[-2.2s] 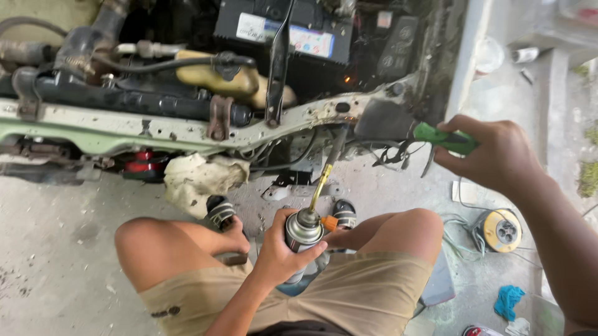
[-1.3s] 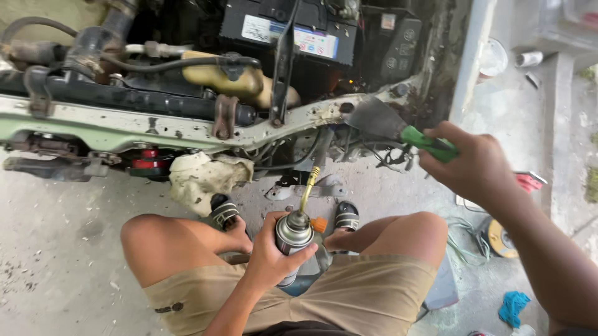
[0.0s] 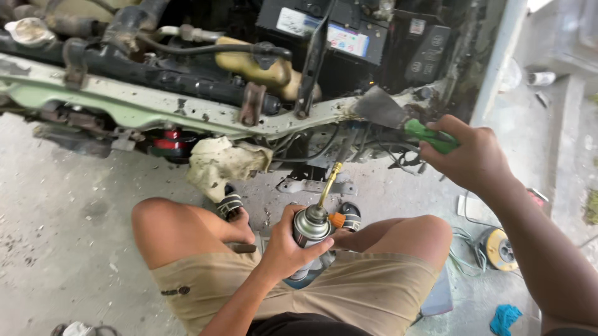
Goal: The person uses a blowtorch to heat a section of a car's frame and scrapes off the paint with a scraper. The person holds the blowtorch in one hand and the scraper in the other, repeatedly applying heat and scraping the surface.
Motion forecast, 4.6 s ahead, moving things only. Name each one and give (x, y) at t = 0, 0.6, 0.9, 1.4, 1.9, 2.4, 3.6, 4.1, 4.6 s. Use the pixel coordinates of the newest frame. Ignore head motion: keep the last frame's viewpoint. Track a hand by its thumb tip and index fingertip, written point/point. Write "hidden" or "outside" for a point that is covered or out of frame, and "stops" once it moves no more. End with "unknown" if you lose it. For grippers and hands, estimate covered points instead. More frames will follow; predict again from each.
gas canister blowtorch: (313, 219) (321, 212) (316, 210) (312, 215) (299, 219) (301, 221) (303, 219) (294, 216) (292, 219)
green-handled paint scraper: (407, 125) (436, 104) (434, 101) (439, 99) (424, 98) (425, 97) (426, 96) (418, 104) (405, 139)
left hand: (329, 243)/(308, 214) (337, 235)/(314, 207) (334, 232)/(310, 204) (328, 238)/(307, 209) (318, 243)/(298, 214) (320, 243)/(299, 214) (318, 240)/(298, 211) (311, 237)/(289, 209) (308, 238)/(286, 212)
right hand: (433, 147)/(438, 134) (460, 121)/(461, 97) (467, 109)/(462, 90) (468, 105)/(479, 88) (455, 103)/(467, 87) (457, 101)/(465, 84) (448, 102)/(456, 85) (435, 112)/(451, 95) unknown

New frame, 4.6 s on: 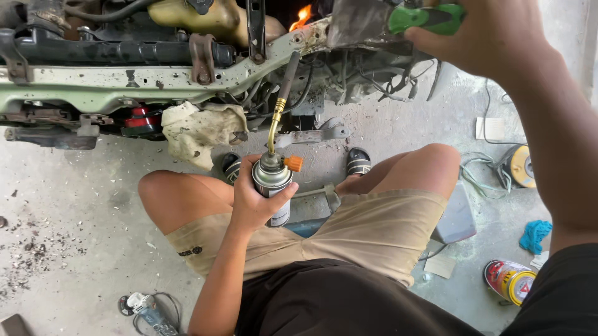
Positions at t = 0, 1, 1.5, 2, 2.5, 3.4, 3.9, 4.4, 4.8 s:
gas canister blowtorch: (272, 169) (287, 169) (281, 162) stops
green-handled paint scraper: (383, 57) (375, 127) (408, 81) (381, 18) (391, 17) outside outside (407, 27) (399, 46)
left hand: (292, 185)/(266, 163) (304, 185)/(281, 162) (299, 180)/(278, 153) stops

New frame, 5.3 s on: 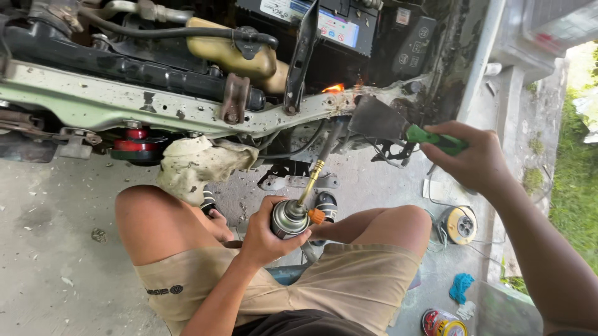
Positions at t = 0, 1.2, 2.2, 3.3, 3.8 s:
green-handled paint scraper: (408, 132) (392, 145) (393, 138) (391, 147) (395, 153)
right hand: (426, 146)/(430, 131) (399, 159)/(402, 150) (407, 152)/(410, 150) (400, 164)/(404, 159) (405, 174)/(417, 165)

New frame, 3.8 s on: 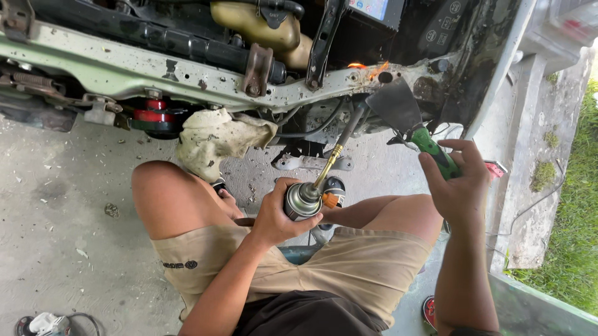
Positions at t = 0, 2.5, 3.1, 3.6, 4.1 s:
gas canister blowtorch: (306, 196) (317, 189) (313, 188) (309, 186) (307, 187)
green-handled paint scraper: (418, 133) hidden (466, 52) (455, 101) (442, 76)
left hand: (318, 217)/(300, 186) (324, 205)/(309, 172) (323, 200)/(306, 173) (319, 200)/(304, 169) (319, 205)/(299, 170)

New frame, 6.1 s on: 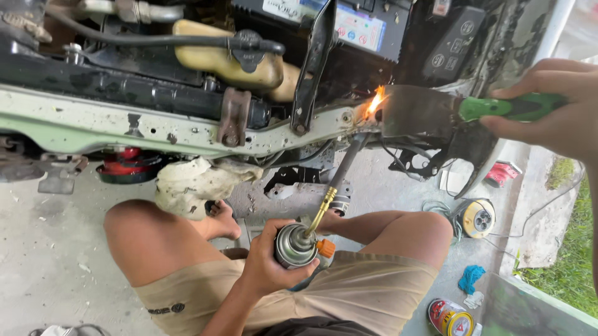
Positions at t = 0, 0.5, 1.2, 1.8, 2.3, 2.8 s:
gas canister blowtorch: (299, 242) (300, 245) (242, 290) (254, 242) (272, 232) (272, 233)
green-handled paint scraper: (461, 110) (445, 133) (416, 200) (409, 174) (394, 181) (391, 186)
left hand: (315, 263)/(292, 227) (314, 267)/(293, 230) (270, 307)/(247, 277) (274, 259)/(252, 227) (286, 255)/(271, 220) (288, 252)/(273, 219)
right hand: (474, 120)/(486, 100) (468, 147)/(479, 126) (421, 230)/(424, 215) (405, 199)/(402, 182) (395, 203)/(392, 186) (385, 203)/(386, 187)

